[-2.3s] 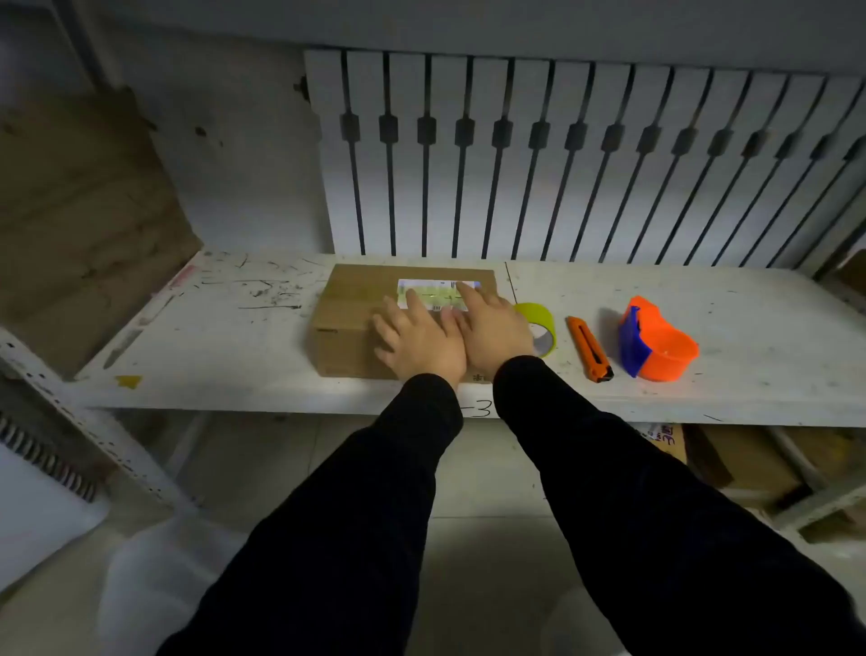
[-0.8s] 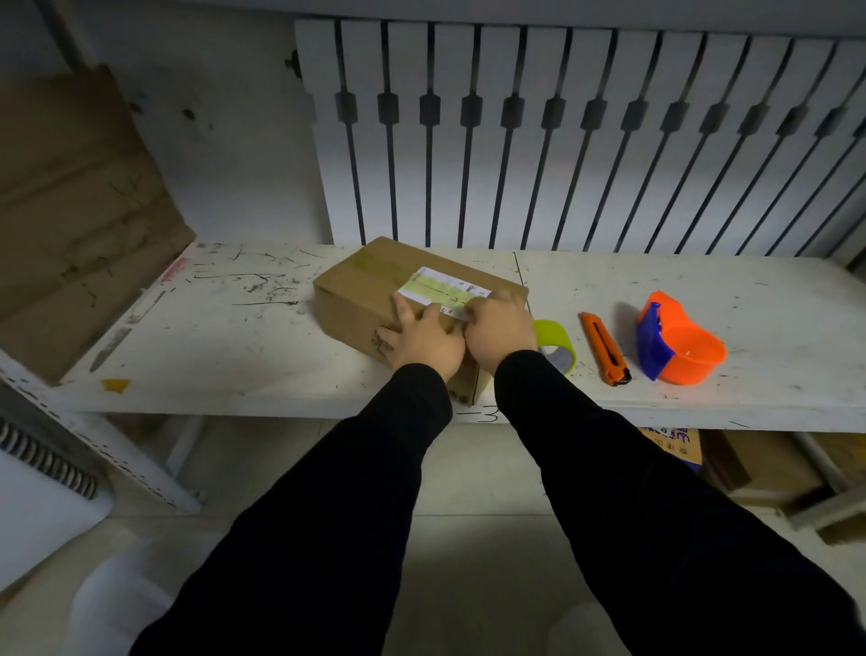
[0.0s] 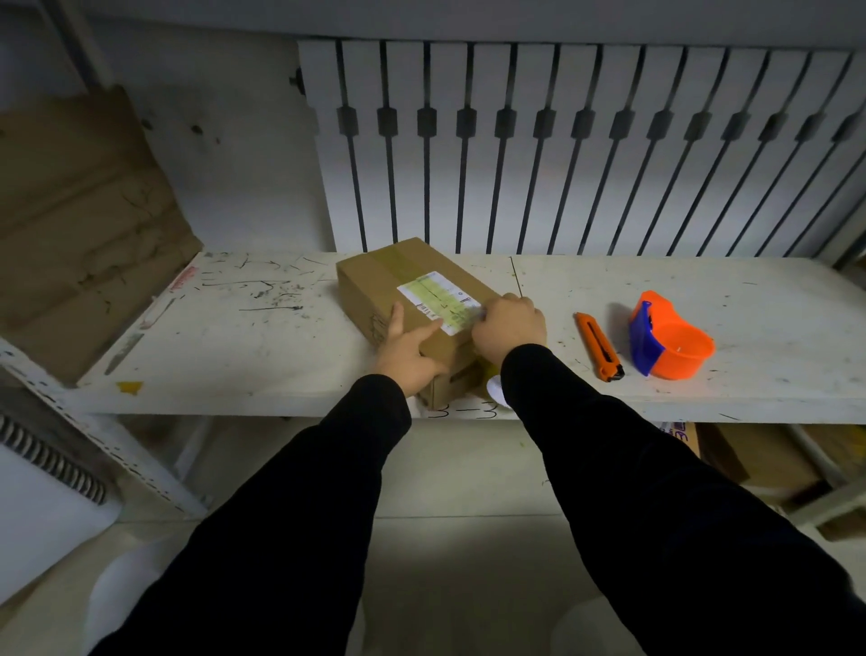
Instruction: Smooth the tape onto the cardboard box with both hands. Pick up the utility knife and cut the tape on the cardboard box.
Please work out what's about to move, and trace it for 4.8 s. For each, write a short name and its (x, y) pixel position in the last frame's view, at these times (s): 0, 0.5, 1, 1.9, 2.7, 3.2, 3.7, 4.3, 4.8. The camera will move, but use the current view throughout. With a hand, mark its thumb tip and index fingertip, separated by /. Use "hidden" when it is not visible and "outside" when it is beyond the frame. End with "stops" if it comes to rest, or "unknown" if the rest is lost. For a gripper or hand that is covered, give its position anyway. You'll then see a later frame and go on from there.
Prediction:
yellow tape roll: (498, 387) (498, 387) (498, 387) (498, 387) (498, 387) (498, 387) (498, 387) (498, 387) (464, 427)
orange utility knife: (598, 346) (598, 346) (598, 346) (598, 346) (598, 346) (602, 338) (595, 341) (594, 332) (514, 313)
left hand: (444, 369)/(439, 318) (417, 351)/(426, 313) (400, 344)/(407, 314) (426, 349)/(411, 319) (491, 335)/(490, 303) (554, 341)/(545, 322) (549, 340)/(535, 326) (536, 345)/(523, 327) (472, 359)/(457, 331)
right hand: (485, 308)/(491, 311) (457, 321)/(468, 318) (461, 325)/(467, 329) (438, 347)/(451, 327) (516, 340)/(533, 323) (588, 363)/(594, 339) (601, 360)/(606, 350) (582, 351)/(593, 346) (513, 329)/(507, 323)

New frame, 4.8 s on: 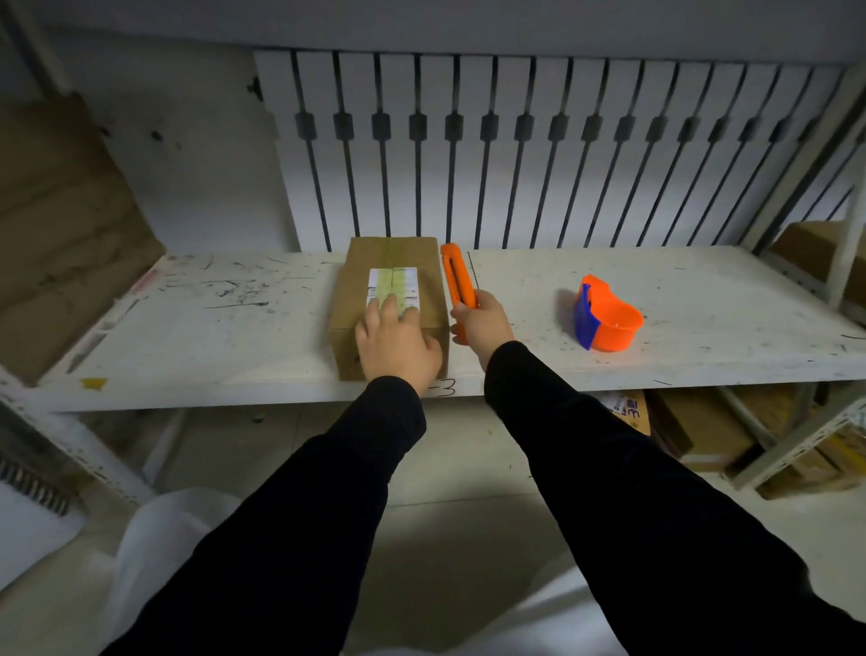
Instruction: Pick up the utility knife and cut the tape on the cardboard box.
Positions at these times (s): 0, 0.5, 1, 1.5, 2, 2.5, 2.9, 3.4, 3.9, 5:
orange utility knife: (460, 289) (420, 325) (399, 317) (421, 298) (415, 313) (408, 343) (424, 337) (441, 343) (443, 340) (467, 338)
left hand: (423, 331)/(411, 309) (397, 373)/(369, 362) (409, 364)/(396, 361) (404, 367)/(388, 361) (404, 363)/(387, 360) (400, 352)/(386, 358) (393, 356)/(388, 366) (377, 357)/(383, 360) (369, 355)/(376, 360) (362, 365)/(371, 367)
right hand: (460, 304)/(456, 301) (410, 349)/(417, 332) (388, 344)/(401, 324) (414, 313)/(416, 305) (415, 314)/(415, 323) (413, 354)/(413, 348) (425, 343)/(414, 325) (426, 344)/(415, 339) (423, 346)/(418, 338) (449, 347)/(448, 335)

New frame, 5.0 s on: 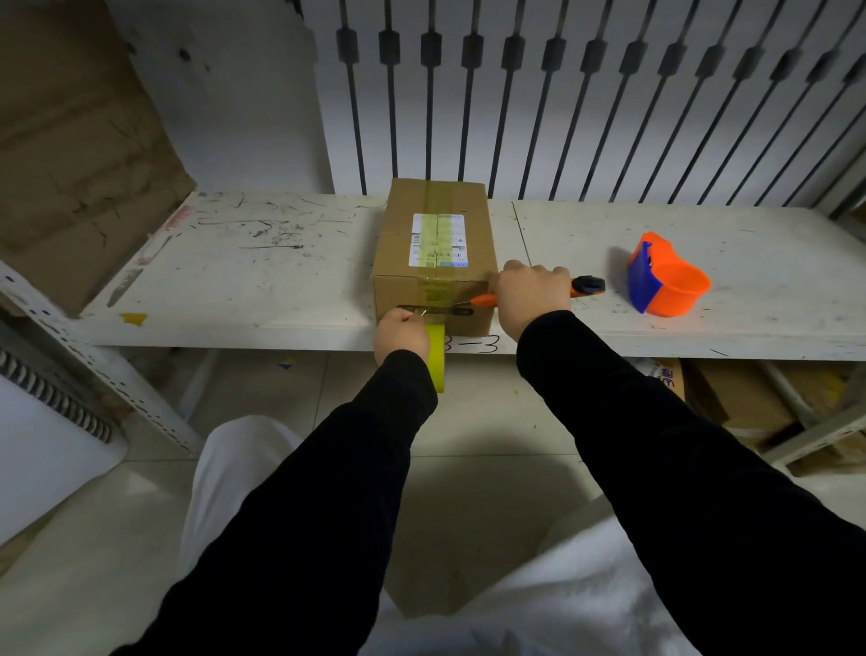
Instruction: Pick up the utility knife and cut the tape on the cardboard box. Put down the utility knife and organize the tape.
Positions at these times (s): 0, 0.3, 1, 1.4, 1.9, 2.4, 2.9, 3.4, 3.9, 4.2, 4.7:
yellow tape roll: (432, 357) (451, 369) (567, 301) (548, 274) (545, 284) stops
orange utility knife: (528, 292) (539, 303) (615, 298) (598, 291) stops
left hand: (407, 315)/(415, 318) (437, 325)/(444, 327) (581, 313)/(572, 275) (561, 292)/(577, 257) (554, 309)/(568, 252) (542, 258)/(556, 201) (444, 263)/(438, 242) (425, 281)/(415, 252) (410, 297)/(413, 250) (421, 301)/(413, 251) (416, 292)/(412, 255)
right hand: (504, 301)/(502, 289) (520, 300)/(510, 289) (614, 305)/(637, 285) (588, 293)/(605, 287) (606, 291)/(609, 296) (578, 251)/(578, 219) (460, 263)/(446, 253) (429, 284)/(444, 260) (444, 305)/(440, 255) (428, 292)/(440, 252) (458, 292)/(438, 249)

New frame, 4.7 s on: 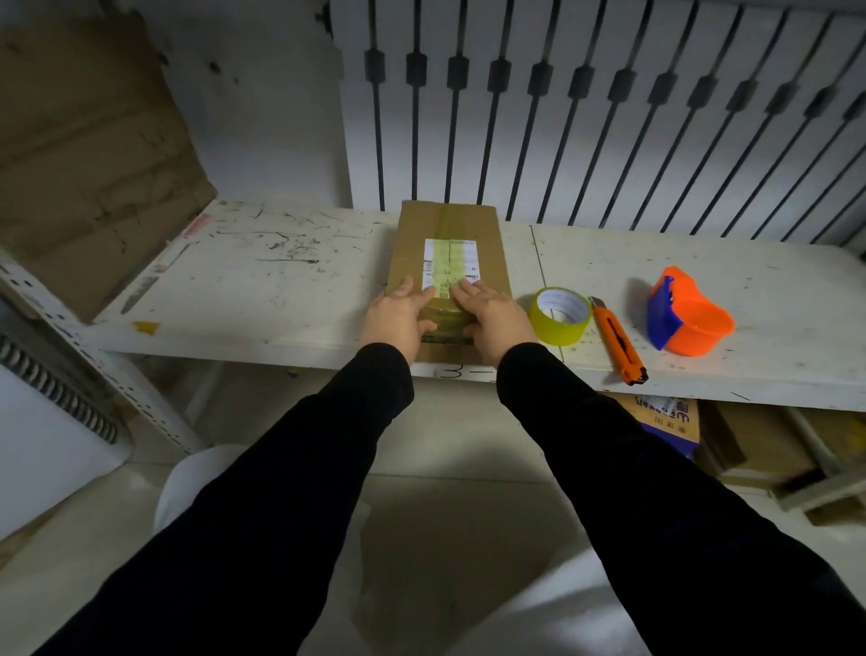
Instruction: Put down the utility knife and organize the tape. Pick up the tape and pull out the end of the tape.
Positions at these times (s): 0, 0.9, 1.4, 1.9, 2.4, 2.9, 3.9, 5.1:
yellow tape roll: (559, 315) (559, 315) (559, 315) (562, 311) (569, 319) (575, 326) (571, 336) (573, 360)
left hand: (429, 320)/(427, 281) (457, 310)/(443, 256) (556, 308)/(567, 273) (567, 334)/(570, 313) (565, 331)/(566, 327) (561, 336)/(567, 335) (581, 324)/(568, 296) (580, 311)/(588, 324)
right hand: (472, 321)/(453, 276) (492, 311)/(488, 300) (572, 319)/(568, 299) (603, 338)/(605, 312) (571, 326)/(608, 298) (606, 306)/(593, 307) (599, 308)/(591, 296) (603, 296)/(574, 300)

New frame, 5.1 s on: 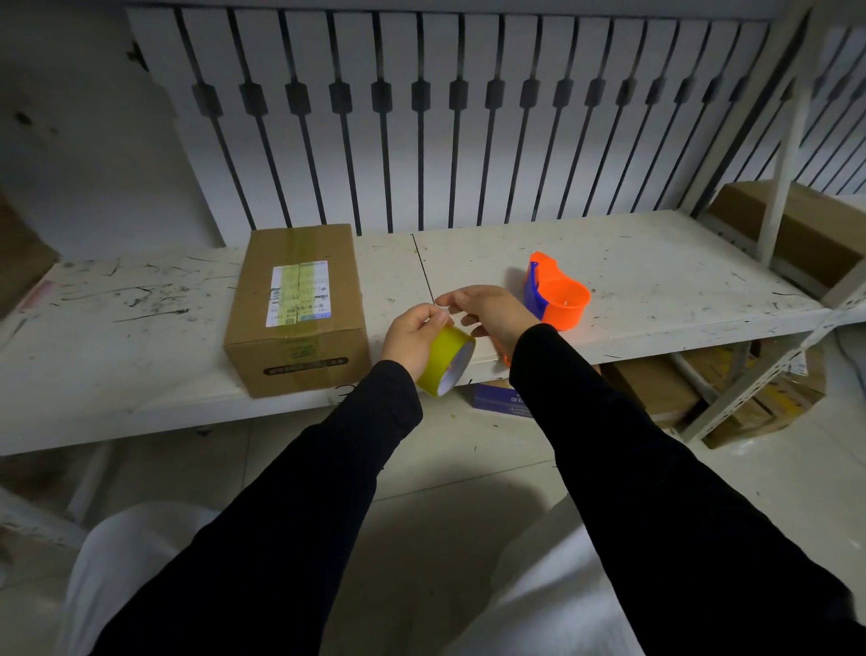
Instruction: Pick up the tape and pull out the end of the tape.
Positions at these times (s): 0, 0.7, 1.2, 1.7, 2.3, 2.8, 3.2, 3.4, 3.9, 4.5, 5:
yellow tape roll: (447, 360) (433, 366) (436, 365) (443, 364) (445, 335) (452, 346) (442, 354) (440, 351) (434, 340) stops
left hand: (443, 313)/(451, 324) (439, 314)/(438, 331) (431, 321)/(437, 326) (449, 315)/(444, 319) (444, 291)/(446, 305) (436, 285)/(448, 290) (424, 287)/(429, 293) (424, 290)/(430, 289) (422, 290)/(424, 271) (433, 292)/(432, 290) (430, 291)/(431, 294)
right hand: (459, 295)/(436, 303) (448, 299)/(437, 303) (437, 321)/(436, 320) (444, 276)/(442, 281) (440, 268)/(435, 274) (447, 273)/(443, 273) (454, 302)/(464, 274) (458, 303)/(468, 295) (455, 292)/(451, 279) (446, 295)/(445, 294) (447, 295)/(442, 296)

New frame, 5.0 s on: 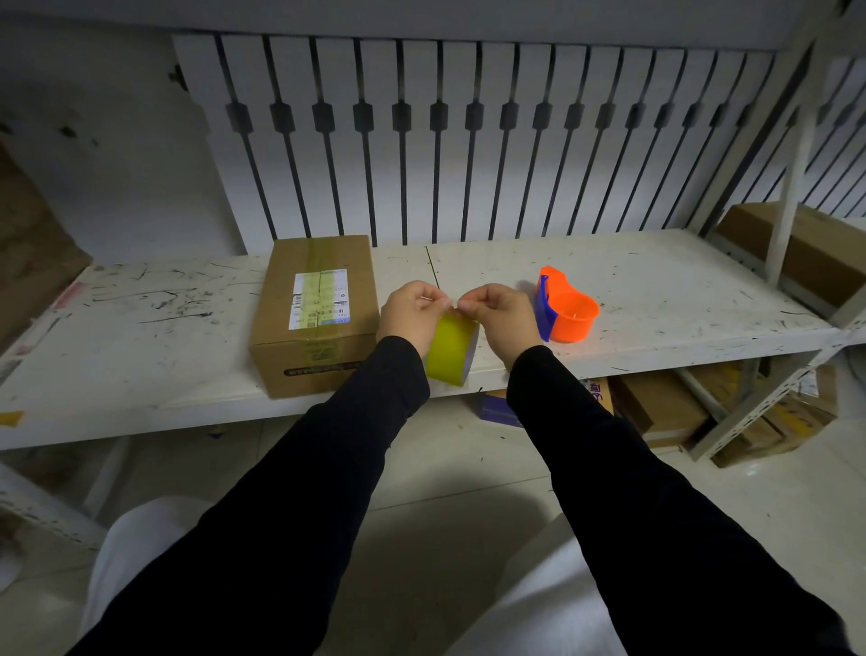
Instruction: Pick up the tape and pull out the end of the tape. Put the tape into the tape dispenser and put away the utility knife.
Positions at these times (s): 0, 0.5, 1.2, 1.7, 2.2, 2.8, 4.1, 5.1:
yellow tape roll: (451, 348) (452, 358) (463, 321) (472, 323) (462, 310) (501, 305) (617, 291) (586, 312)
orange and blue tape dispenser: (567, 307) (567, 307) (567, 307) (567, 307) (567, 307) (567, 307) (569, 294) (546, 299)
left hand: (446, 299)/(447, 302) (453, 295)/(451, 297) (465, 306)/(465, 314) (470, 308)/(464, 318) (456, 275)/(457, 298) (523, 312)/(505, 305) (588, 323)/(578, 322) (570, 320)/(553, 323)
right hand: (462, 303)/(457, 304) (469, 297)/(463, 296) (484, 294)/(475, 294) (473, 281)/(479, 290) (450, 304)/(464, 274) (524, 291)/(510, 281) (629, 294)/(636, 293) (595, 313)/(592, 321)

